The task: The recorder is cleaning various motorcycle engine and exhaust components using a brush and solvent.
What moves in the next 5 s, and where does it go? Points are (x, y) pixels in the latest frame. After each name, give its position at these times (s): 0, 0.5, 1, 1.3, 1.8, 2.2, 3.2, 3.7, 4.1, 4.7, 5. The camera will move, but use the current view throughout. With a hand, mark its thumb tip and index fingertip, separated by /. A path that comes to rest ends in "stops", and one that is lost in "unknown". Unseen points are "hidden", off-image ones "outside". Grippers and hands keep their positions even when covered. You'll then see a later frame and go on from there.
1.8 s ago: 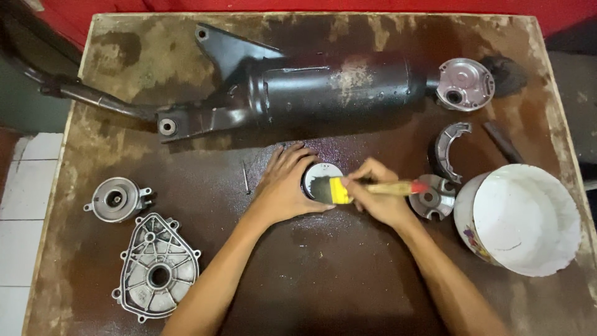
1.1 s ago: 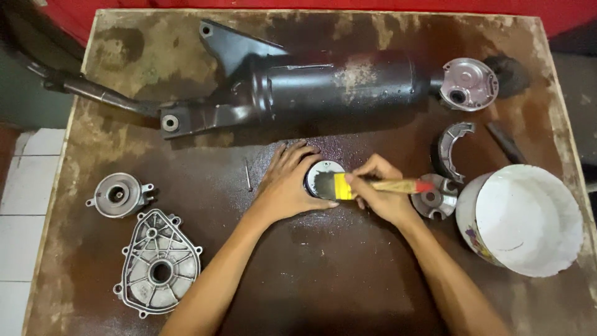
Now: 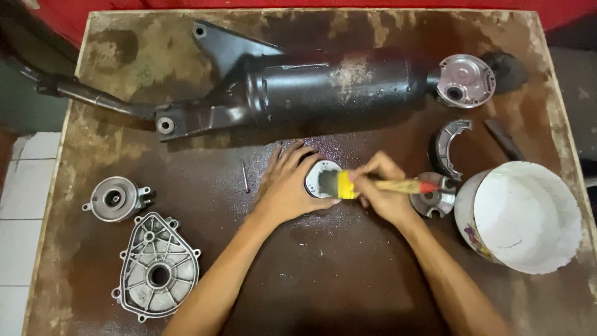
paintbrush with yellow ferrule and red-tipped handle: (377, 186) (377, 188) (380, 186) (388, 174) (393, 175) (386, 177) (379, 170) (378, 174) (378, 185) (389, 184) (386, 184)
left hand: (336, 206)/(320, 154) (332, 211)/(316, 153) (325, 214)/(319, 153) (332, 213)/(310, 156) (333, 210)/(311, 153) (335, 212)/(312, 155) (333, 208)/(314, 154) (333, 211)/(314, 155) (332, 212)/(315, 155) (333, 209)/(316, 155) (328, 209)/(317, 154)
right hand: (354, 177)/(361, 176) (351, 182)/(361, 180) (356, 178)/(364, 180) (367, 159)/(377, 162) (372, 160)/(381, 164) (364, 162)/(370, 166) (359, 156)/(366, 156) (357, 160)/(365, 162) (360, 168)/(368, 170) (365, 173)/(375, 177) (366, 176)/(374, 181)

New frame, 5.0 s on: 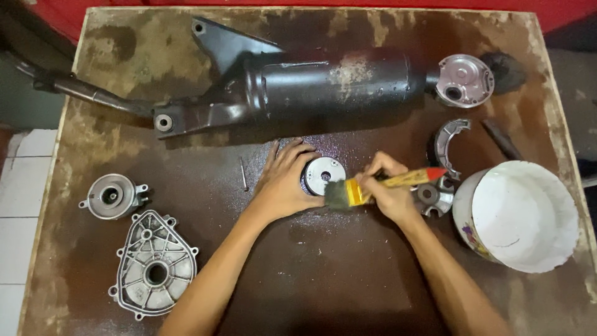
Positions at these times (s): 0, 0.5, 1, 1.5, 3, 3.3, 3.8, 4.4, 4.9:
paintbrush with yellow ferrule and red-tipped handle: (383, 184) (377, 183) (369, 184) (368, 186) (371, 184) (372, 183) (373, 182) (384, 169) (376, 173)
right hand: (363, 176)/(372, 181) (356, 176)/(365, 180) (347, 175)/(356, 176) (345, 178)/(354, 178) (349, 173)/(358, 171) (351, 172)/(360, 172) (350, 173)/(358, 174) (365, 153)/(373, 155) (356, 158)/(363, 160)

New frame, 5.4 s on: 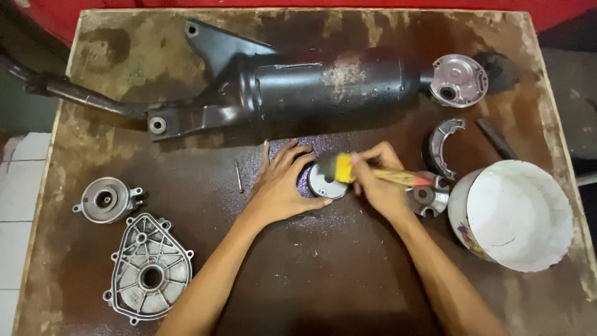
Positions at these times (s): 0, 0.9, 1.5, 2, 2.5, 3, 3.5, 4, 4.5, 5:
paintbrush with yellow ferrule and red-tipped handle: (372, 174) (370, 179) (371, 179) (374, 176) (377, 178) (378, 179) (379, 177) (514, 177) (566, 201) (370, 187)
small round metal part with flat silver top and center hole: (326, 179) (327, 178) (326, 177) (328, 178) (321, 180) (321, 177) (318, 178) (284, 181) (321, 175) (322, 178)
left hand: (327, 210)/(312, 158) (328, 209)/(312, 157) (332, 209)/(312, 156) (343, 210)/(312, 156) (322, 216)/(310, 158) (326, 209)/(308, 156) (329, 211)/(307, 155) (297, 207)/(273, 159) (331, 204)/(310, 151) (330, 210)/(313, 153)
right hand: (354, 159)/(362, 160) (350, 167)/(357, 169) (348, 168)/(357, 170) (353, 164)/(361, 167) (354, 167)/(363, 170) (355, 168)/(363, 171) (358, 164)/(367, 168) (470, 155)/(482, 159) (524, 165)/(537, 176) (344, 179)/(352, 179)

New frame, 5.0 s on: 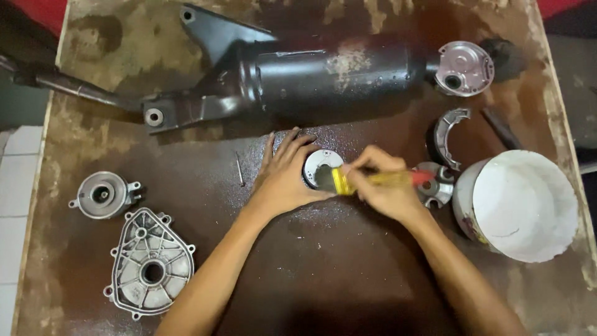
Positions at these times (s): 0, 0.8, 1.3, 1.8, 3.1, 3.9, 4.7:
paintbrush with yellow ferrule and red-tipped handle: (372, 179) (395, 167) (392, 165) (385, 164) (380, 161) (380, 163) (388, 172)
right hand: (346, 171)/(353, 171) (376, 148)/(383, 156) (372, 145)/(378, 152) (363, 147)/(369, 152) (359, 146)/(365, 148) (359, 147)/(365, 150) (366, 157)/(374, 159)

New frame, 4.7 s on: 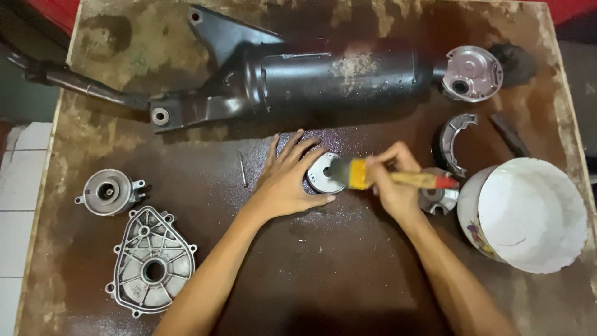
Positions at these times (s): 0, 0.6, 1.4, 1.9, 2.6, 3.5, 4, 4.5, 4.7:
right hand: (370, 161)/(377, 164) (368, 164)/(376, 169) (377, 152)/(386, 157) (378, 153)/(384, 158) (379, 150)/(386, 156) (375, 158)/(381, 163) (378, 163)/(390, 173) (376, 159)/(387, 164) (370, 166)/(381, 172)

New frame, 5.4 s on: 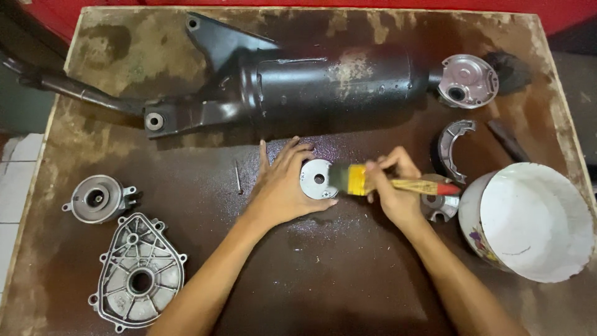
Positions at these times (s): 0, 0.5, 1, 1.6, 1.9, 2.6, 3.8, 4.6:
paintbrush with yellow ferrule and red-tipped handle: (392, 184) (393, 182) (394, 179) (390, 181) (386, 182) (386, 183) (387, 171) (390, 181)
right hand: (369, 166)/(382, 170) (372, 166)/(381, 171) (373, 161)/(382, 165) (367, 167)/(380, 170) (361, 171)/(372, 176) (362, 170)/(373, 174) (367, 152)/(375, 157) (368, 165)/(379, 168)

